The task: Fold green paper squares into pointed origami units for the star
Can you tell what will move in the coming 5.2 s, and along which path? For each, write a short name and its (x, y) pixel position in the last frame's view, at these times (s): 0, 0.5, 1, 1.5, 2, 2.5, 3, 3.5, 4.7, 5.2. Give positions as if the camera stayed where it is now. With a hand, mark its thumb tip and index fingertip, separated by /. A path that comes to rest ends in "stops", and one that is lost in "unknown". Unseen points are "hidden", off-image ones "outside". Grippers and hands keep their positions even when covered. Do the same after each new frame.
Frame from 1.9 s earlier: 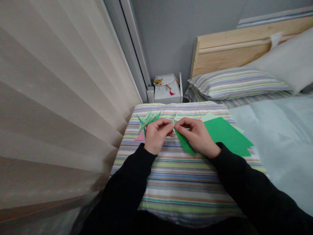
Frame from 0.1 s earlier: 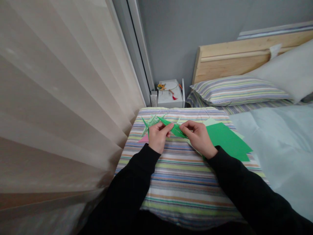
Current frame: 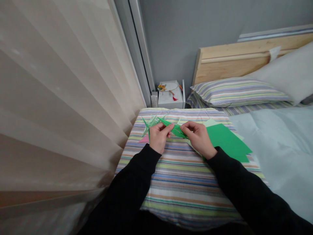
green folded origami piece: (177, 131) (176, 136) (176, 144) (178, 145) (174, 144) (176, 143) (179, 143) (178, 142) (183, 132) (183, 137)
left hand: (175, 124)/(169, 129) (179, 125)/(171, 134) (187, 135)/(180, 140) (190, 137)/(179, 142) (185, 132)/(184, 139) (185, 132)/(181, 136) (190, 136)/(182, 139) (186, 132)/(180, 138) (173, 121)/(171, 124) (172, 128)/(173, 128)
right hand: (180, 126)/(182, 133) (176, 131)/(180, 136) (177, 131)/(183, 135) (185, 121)/(187, 125) (183, 128)/(186, 129) (181, 127)/(185, 130) (184, 124)/(187, 127) (181, 127)/(183, 129) (188, 119)/(184, 131) (179, 129)/(182, 131)

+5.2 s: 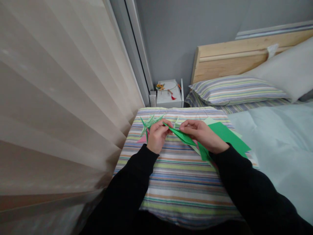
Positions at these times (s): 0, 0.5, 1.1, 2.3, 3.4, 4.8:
green folded origami piece: (181, 136) (182, 137) (179, 135) (180, 119) (181, 128) (182, 136)
left hand: (170, 128)/(172, 127) (177, 125)/(171, 133) (178, 127)/(172, 133) (184, 132)/(177, 130) (184, 130)/(181, 130) (182, 136)/(177, 135)
right hand: (178, 128)/(181, 130) (176, 128)/(178, 133) (178, 129)/(179, 135) (178, 125)/(182, 129) (181, 123)/(184, 120) (181, 135)/(179, 135)

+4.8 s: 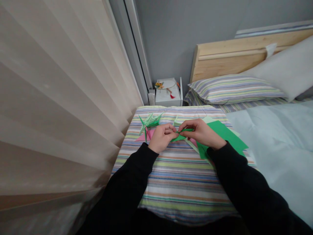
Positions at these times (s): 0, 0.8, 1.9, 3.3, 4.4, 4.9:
green folded origami piece: (180, 134) (177, 135) (177, 128) (176, 122) stops
left hand: (180, 135)/(176, 134) (182, 130)/(178, 135) (179, 126)/(175, 129) (176, 126)/(168, 123) (176, 125)/(176, 117) (177, 126)/(177, 121)
right hand: (180, 133)/(178, 134) (180, 132)/(181, 131) (184, 117)/(189, 112) (181, 122)/(191, 116) (177, 128)/(181, 123) (177, 128)/(180, 125)

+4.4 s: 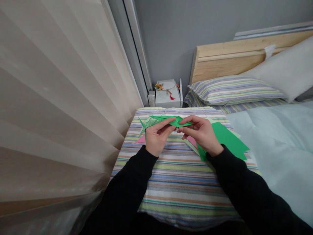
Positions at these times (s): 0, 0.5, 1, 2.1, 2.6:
left hand: (176, 126)/(176, 118) (178, 128)/(177, 123) (177, 127)/(176, 126) (178, 126)/(172, 129) (175, 126)/(176, 122)
right hand: (177, 130)/(181, 125) (177, 129)/(180, 127) (177, 129)/(178, 130) (175, 130)/(183, 132) (176, 128)/(184, 127)

